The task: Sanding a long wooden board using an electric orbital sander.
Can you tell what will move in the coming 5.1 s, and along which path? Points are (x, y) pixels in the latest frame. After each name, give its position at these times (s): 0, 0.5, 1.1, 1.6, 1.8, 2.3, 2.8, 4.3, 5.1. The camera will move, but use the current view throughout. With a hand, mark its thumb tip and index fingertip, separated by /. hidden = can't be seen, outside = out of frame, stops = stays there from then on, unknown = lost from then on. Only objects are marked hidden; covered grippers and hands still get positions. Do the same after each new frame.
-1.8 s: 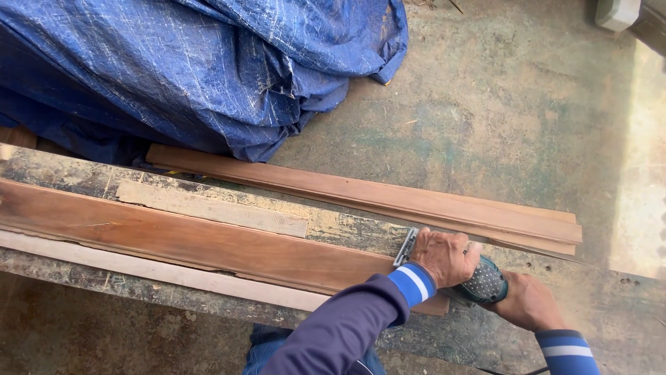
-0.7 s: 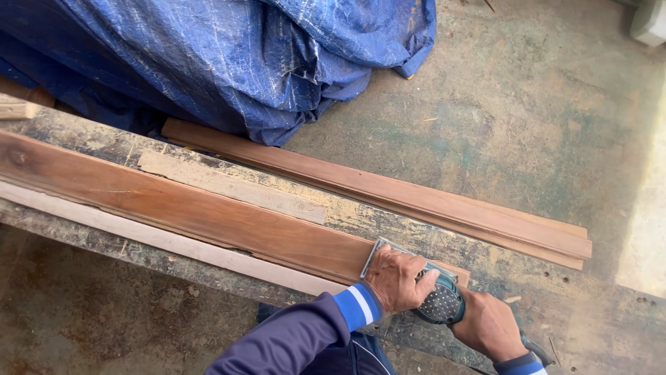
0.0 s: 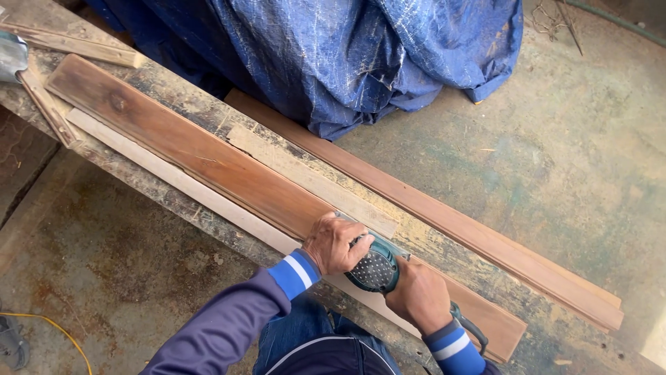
teal electric orbital sander: (370, 262) (308, 241) (430, 300) (550, 366) (561, 355) (499, 309) (381, 246) (298, 208) (344, 247)
left hand: (370, 238)/(361, 238) (298, 218)/(296, 220) (437, 279)/(426, 278) (575, 349)/(548, 347) (596, 343)/(569, 334) (523, 299)/(496, 302) (375, 213)/(370, 215) (287, 169)/(287, 176) (339, 213)/(335, 217)
right hand: (391, 285)/(393, 268) (329, 266)/(333, 252) (449, 332)/(447, 302) outside/(561, 365) outside/(573, 367) (523, 320)/(521, 300) (403, 271)/(412, 251) (308, 235)/(333, 223) (350, 274)/(375, 239)

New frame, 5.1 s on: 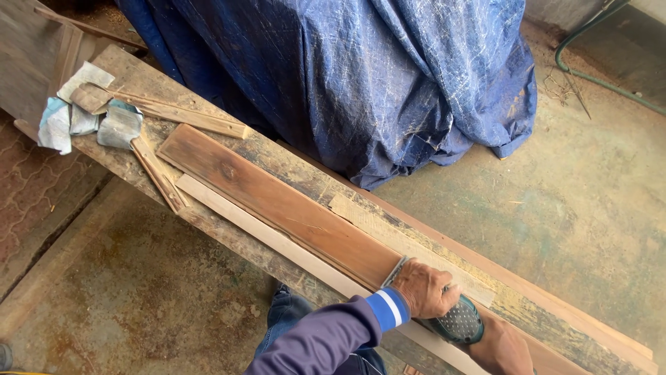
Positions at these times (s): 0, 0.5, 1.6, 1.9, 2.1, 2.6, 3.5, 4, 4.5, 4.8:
teal electric orbital sander: (450, 315) (350, 242) (433, 296) (438, 299) (409, 273) (334, 221) (376, 242) (260, 181) (174, 134) (186, 144)
left hand: (459, 289)/(445, 288) (349, 210)/(343, 215) (438, 267)/(428, 271) (445, 273)/(436, 273) (414, 244)/(405, 247) (333, 189)/(334, 195) (376, 207)/(365, 215) (251, 146)/(252, 158) (157, 94)/(161, 108) (168, 105)/(173, 123)
right hand: (452, 338)/(464, 301) (357, 268)/(373, 254) (436, 319)/(453, 308) (444, 324)/(457, 310) (416, 299)/(429, 283) (344, 245)/(357, 233) (384, 268)/(403, 260) (268, 200)/(287, 186) (186, 152)/(205, 141) (201, 164)/(220, 152)

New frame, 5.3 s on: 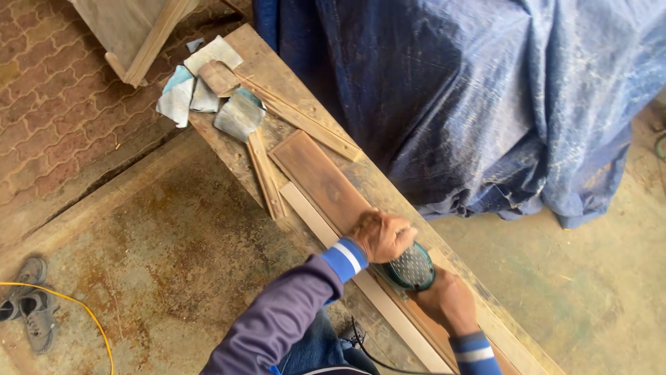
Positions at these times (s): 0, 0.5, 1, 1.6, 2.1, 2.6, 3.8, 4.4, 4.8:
teal electric orbital sander: (406, 266) (504, 373) (493, 362) (396, 242) (324, 168) (326, 197) outside outside outside
left hand: (416, 228)/(404, 231) (528, 348)/(508, 350) (514, 338)/(500, 334) (404, 201)/(398, 209) (323, 125)/(315, 144) (327, 164)/(331, 169) outside outside outside
right hand: (407, 288)/(423, 273) outside outside/(506, 366) (400, 268)/(416, 258) (332, 195)/(348, 186) (343, 224)/(349, 221) outside outside outside

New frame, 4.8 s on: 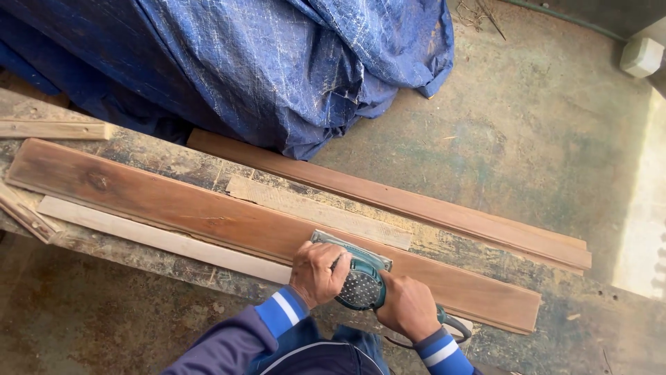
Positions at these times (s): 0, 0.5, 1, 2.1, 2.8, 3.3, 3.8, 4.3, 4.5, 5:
teal electric orbital sander: (356, 277) (487, 312) (522, 315) (515, 317) (510, 305) (510, 309) (555, 328) (508, 304) (465, 289) (405, 287)
left hand: (346, 255)/(340, 262) (495, 291)/(482, 296) (538, 298)/(520, 301) (524, 293)/(507, 296) (516, 276)/(503, 286) (517, 278)/(504, 281) (580, 314)/(558, 299) (529, 276)/(505, 277) (477, 256)/(455, 267) (407, 257)/(395, 266)
right hand: (386, 302)/(380, 278) (498, 332)/(501, 312) (533, 339)/(533, 312) (519, 337)/(522, 312) (515, 325)/(522, 305) (511, 331)/(519, 311) (555, 352)/(565, 339) (512, 327)/(524, 314) (474, 311)/(485, 296) (421, 303)/(426, 285)

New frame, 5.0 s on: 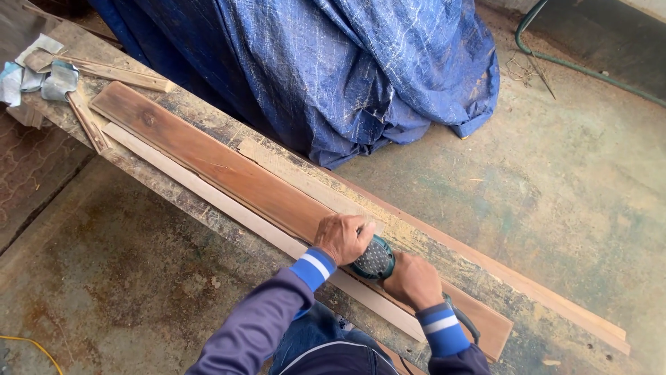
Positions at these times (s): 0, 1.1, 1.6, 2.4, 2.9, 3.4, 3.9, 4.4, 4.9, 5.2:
teal electric orbital sander: (368, 255) (339, 251) (428, 296) (504, 320) (402, 256) (293, 195) (203, 137) (205, 142) (292, 203) (352, 241)
left hand: (371, 222)/(362, 232) (338, 219)/(331, 229) (438, 263)/(421, 274) (522, 291)/(502, 291) (404, 219)/(394, 224) (288, 155)/(283, 169) (192, 95)/(192, 111) (191, 103)/(193, 118) (287, 163)/(283, 173) (353, 204)/(346, 212)
right hand: (382, 276)/(392, 264) (361, 268)/(366, 257) (432, 321)/(449, 307) (512, 351)/(526, 334) (412, 277)/(427, 264) (304, 215)/(320, 200) (215, 156)/(235, 143) (216, 161)/(234, 148) (302, 223)/(317, 208) (361, 265)/(376, 251)

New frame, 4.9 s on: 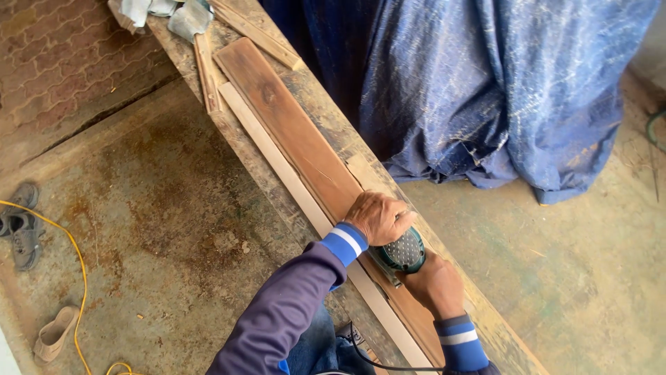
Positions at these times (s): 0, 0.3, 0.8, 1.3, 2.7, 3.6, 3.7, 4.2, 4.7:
teal electric orbital sander: (396, 250) (446, 315) outside outside outside outside outside (449, 336) (406, 314)
left hand: (413, 213)/(400, 217) (471, 285)/(454, 285) outside (412, 333)/(413, 293) (387, 326)/(391, 289) (386, 328)/(390, 288) (386, 328)/(391, 288) (435, 292)/(427, 272) (431, 292)/(407, 288)
right hand: (397, 272)/(415, 260) (444, 340)/(462, 328) outside outside outside outside outside outside (419, 346)/(424, 333)

